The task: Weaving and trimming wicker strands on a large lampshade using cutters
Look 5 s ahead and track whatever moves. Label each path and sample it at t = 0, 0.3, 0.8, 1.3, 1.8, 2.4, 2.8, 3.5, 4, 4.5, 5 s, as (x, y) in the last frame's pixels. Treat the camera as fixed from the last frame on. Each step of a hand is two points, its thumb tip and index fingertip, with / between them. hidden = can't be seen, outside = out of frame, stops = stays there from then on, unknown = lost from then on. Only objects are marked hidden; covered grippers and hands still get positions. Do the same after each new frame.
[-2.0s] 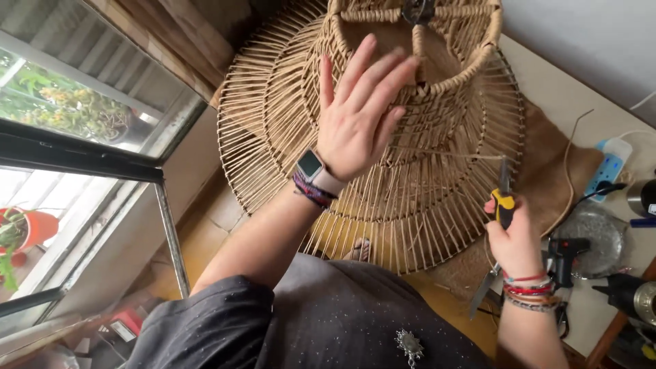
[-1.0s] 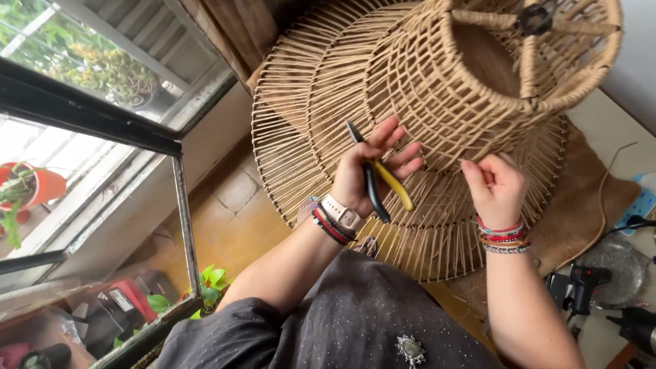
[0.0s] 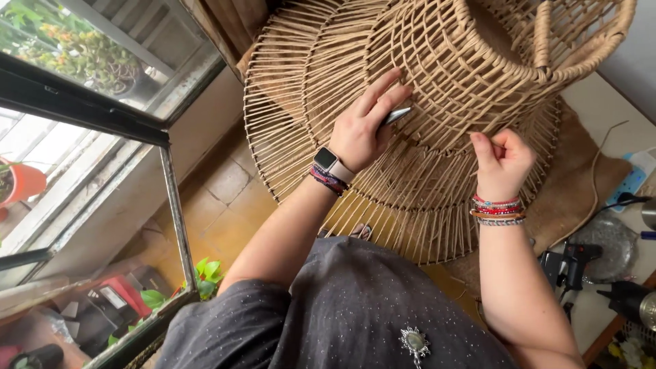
large wicker lampshade: (420, 97) (413, 98) (405, 93) (389, 98) (395, 89) (400, 82) (411, 77) (428, 89) (428, 92) (432, 77) (415, 78)
yellow and black pliers: (391, 120) (385, 122) (365, 103) (366, 102) (369, 104) (356, 75) (339, 118) (366, 131) (361, 160) (348, 28) (313, 52)
short wicker weaving strand: (461, 133) (469, 131) (462, 136) (455, 138) (463, 135) (465, 132) (490, 142) (479, 135) (393, 68) stops
left hand: (384, 114)/(409, 86) (377, 118)/(404, 90) (350, 95)/(391, 78) (345, 91)/(390, 78) (340, 94)/(394, 81) (343, 79)/(378, 41) (339, 134)/(364, 102) (376, 127)/(387, 76) (374, 166)/(364, 123) (351, 45)/(370, 0) (326, 45)/(338, 28)
right hand: (476, 130)/(493, 159) (483, 128)/(494, 155) (475, 136)/(493, 165) (470, 143)/(476, 170) (481, 138)/(482, 164) (487, 140)/(484, 162) (529, 153)/(514, 176) (492, 137)/(481, 152) (515, 89)/(557, 49) outside (406, 86)/(421, 83)

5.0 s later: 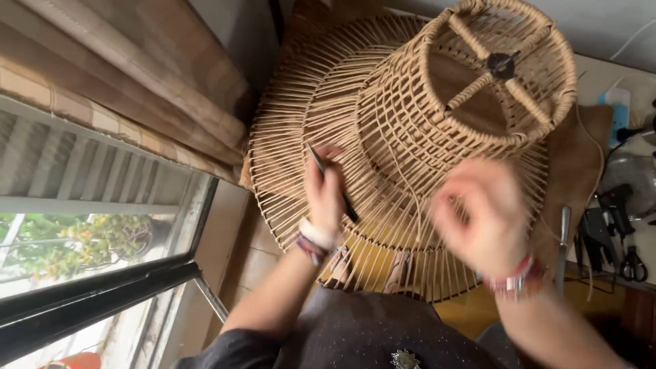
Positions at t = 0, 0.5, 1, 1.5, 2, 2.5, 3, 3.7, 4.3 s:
yellow and black pliers: (328, 176) (481, 231) (466, 243) (407, 225) (403, 215) (449, 238) (426, 224) (423, 216) (458, 232)
short wicker weaving strand: (410, 190) (425, 211) (437, 229) (372, 157) (379, 166) (425, 197) (403, 186) (407, 181) (429, 197)
left hand: (336, 166)/(340, 149) (430, 211)/(444, 204) (423, 216)/(411, 210) (379, 174)/(374, 173) (375, 178)/(376, 173) (407, 200)/(409, 189) (393, 189)/(385, 190) (403, 192)/(395, 189) (423, 201)/(415, 200)
right hand: (435, 190)/(445, 181) (461, 258)/(451, 248) (457, 271)/(442, 263) (411, 257)/(394, 248) (409, 252)/(388, 233) (450, 263)/(451, 248) (434, 258)/(411, 245) (435, 244)/(420, 232) (464, 261)/(455, 240)

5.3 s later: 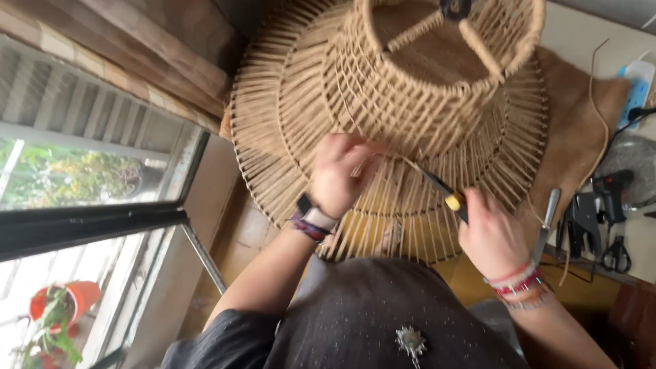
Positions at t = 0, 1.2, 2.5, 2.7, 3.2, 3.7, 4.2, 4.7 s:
yellow and black pliers: (450, 198) (434, 177) (484, 164) (442, 191) (339, 177) (339, 171) (345, 165) (332, 154)
short wicker weaving strand: (402, 158) (402, 152) (456, 122) (445, 128) (415, 144) (415, 143) (424, 143) (421, 141)
left hand: (385, 161)/(380, 154) (402, 157)/(392, 157) (411, 127)/(422, 95) (415, 190)/(417, 164) (343, 154)/(348, 131) (344, 161)/(352, 120) (350, 152)/(355, 114) (338, 141)/(346, 101)
right hand: (467, 224)/(466, 196) (455, 202)/(425, 192) (470, 189)/(472, 177) (447, 205)/(452, 184) (428, 143)/(441, 142) (426, 140)/(435, 151) (437, 143)/(446, 145) (433, 145)/(440, 146)

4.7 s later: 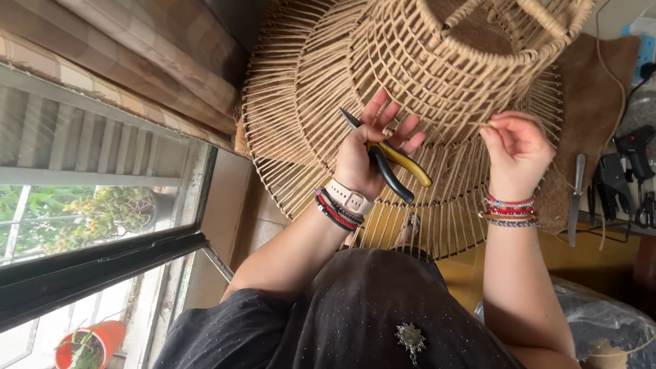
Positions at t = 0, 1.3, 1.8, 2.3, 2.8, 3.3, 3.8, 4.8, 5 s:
yellow and black pliers: (379, 151) (408, 170) (365, 134) (367, 148) (388, 197) (490, 221) (567, 191) (578, 144) (578, 144)
left hand: (386, 137)/(387, 95) (413, 160)/(408, 115) (374, 123)/(378, 75) (374, 135)/(378, 88) (395, 184)/(403, 163) (516, 211)/(527, 192) (589, 202)/(577, 163) (485, 243)/(483, 240) (504, 242)/(505, 238)
right hand: (482, 127)/(493, 126) (488, 124)/(492, 123) (493, 121)/(496, 121) (490, 120)/(497, 117) (498, 120)/(503, 116) (538, 207)/(529, 193) (651, 241)/outside (548, 227)/(540, 218) (534, 249)/(533, 253)

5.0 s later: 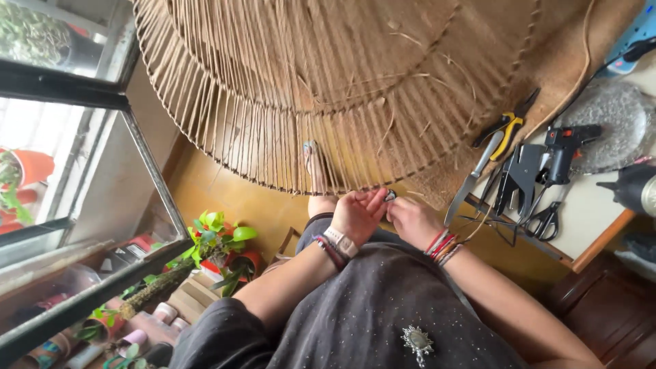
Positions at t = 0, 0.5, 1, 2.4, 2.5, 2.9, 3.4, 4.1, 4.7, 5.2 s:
long wicker strand: (520, 358) (520, 358) (520, 358) (520, 358) (520, 358) (505, 332) outside (554, 362) (404, 290) (333, 261)
left hand: (366, 195)/(372, 191) (362, 201)/(375, 193) (371, 186)/(368, 187) outside outside (515, 350)/(515, 353) (511, 356)/(532, 367) (536, 361)/(551, 348) (396, 296)/(409, 283) (317, 261)/(333, 247)
right hand: (396, 213)/(393, 216) (376, 128)/(374, 101) (454, 209)/(463, 187) (476, 350)/(491, 355) (474, 347)/(482, 352) (468, 330)/(466, 338) (507, 351)/(502, 351) outside (419, 307)/(423, 310) (335, 277)/(338, 274)

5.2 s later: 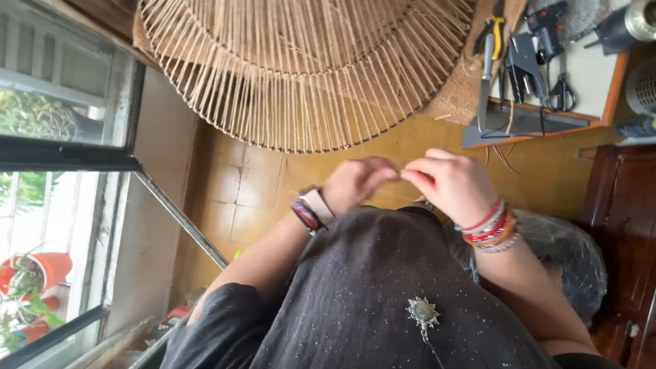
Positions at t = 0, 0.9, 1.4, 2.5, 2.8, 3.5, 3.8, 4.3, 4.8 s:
black-handled scissors: (561, 90) (561, 90) (561, 90) (561, 90) (561, 90) (561, 90) (561, 90) (554, 94) (655, 138)
long wicker strand: (400, 174) (296, 156) (295, 154) (291, 142) (290, 99) (518, 98) outside outside outside
left hand: (387, 176)/(392, 166) (293, 165)/(303, 133) (304, 157)/(313, 149) (301, 142)/(308, 129) (238, 151)/(251, 142) (481, 146)/(477, 140) (522, 107)/(523, 119) (556, 86)/(559, 98) (573, 115)/(572, 125)
right hand: (413, 170)/(414, 171) (369, 150)/(371, 148) (380, 152)/(377, 151) (354, 127)/(356, 125) (426, 111)/(428, 110) (491, 140)/(491, 140) (583, 118)/(585, 121) (550, 110)/(564, 104) (633, 145)/(644, 129)

